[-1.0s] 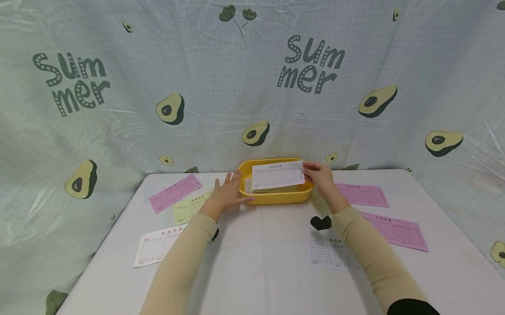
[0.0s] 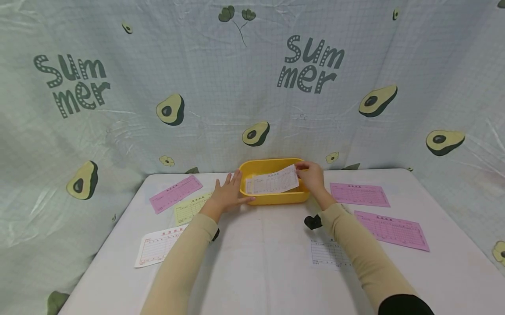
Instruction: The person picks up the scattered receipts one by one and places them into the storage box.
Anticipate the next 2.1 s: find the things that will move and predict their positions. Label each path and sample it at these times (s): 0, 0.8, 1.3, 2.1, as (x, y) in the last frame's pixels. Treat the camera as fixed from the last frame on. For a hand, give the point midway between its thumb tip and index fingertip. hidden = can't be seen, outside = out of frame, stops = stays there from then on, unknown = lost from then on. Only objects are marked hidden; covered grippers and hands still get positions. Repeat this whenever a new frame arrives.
right hand: (293, 168) (295, 167) (304, 169) (337, 170)

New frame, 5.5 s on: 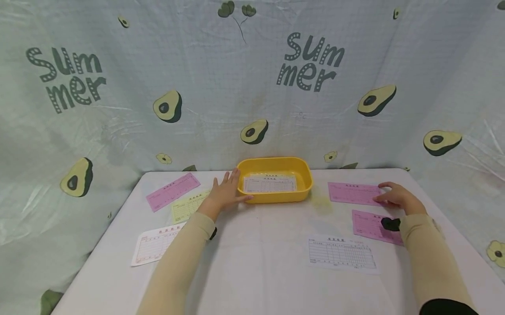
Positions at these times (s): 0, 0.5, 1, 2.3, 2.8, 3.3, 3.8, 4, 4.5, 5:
pink receipt: (356, 194) (356, 194) (356, 193) (362, 178) (355, 171) (331, 170) (312, 171) (307, 170) (293, 167) (281, 171)

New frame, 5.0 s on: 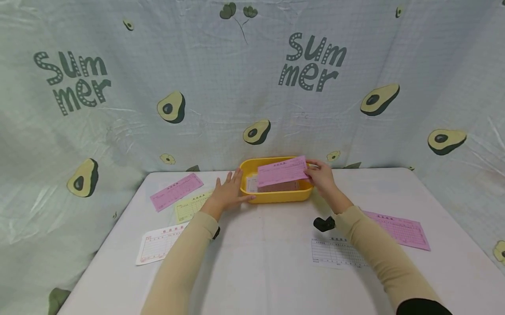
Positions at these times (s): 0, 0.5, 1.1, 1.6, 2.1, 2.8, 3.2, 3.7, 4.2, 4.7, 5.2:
pink receipt: (283, 171) (280, 171) (269, 182) stops
right hand: (302, 164) (296, 164) (295, 162) (302, 158) (304, 176) (318, 198) (331, 216) (344, 236) (349, 248) (350, 248) (357, 243)

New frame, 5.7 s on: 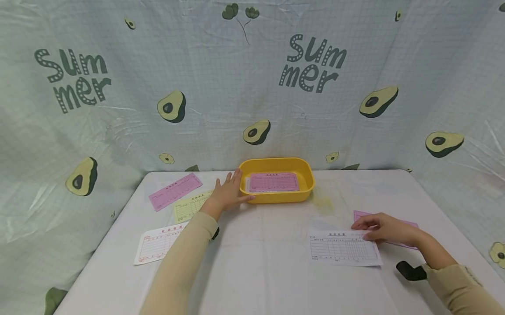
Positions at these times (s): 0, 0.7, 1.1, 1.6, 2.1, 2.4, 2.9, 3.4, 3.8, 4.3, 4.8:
white receipt with printed grid: (344, 248) (342, 227) (338, 203) (322, 190) (309, 180) (300, 179) (286, 175) (277, 177) (272, 178) (273, 180) (271, 184)
right hand: (353, 235) (354, 213) (353, 193) (337, 179) (324, 170) (315, 168) (300, 164) (288, 163) stops

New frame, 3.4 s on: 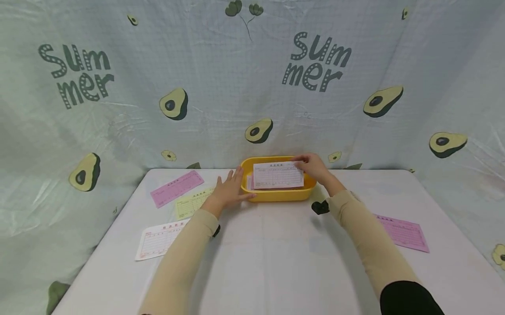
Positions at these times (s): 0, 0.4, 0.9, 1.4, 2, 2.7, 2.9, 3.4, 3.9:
right hand: (290, 162) (286, 164) (285, 164) (288, 162) (294, 159) (319, 168) (329, 170) (351, 181) (384, 193)

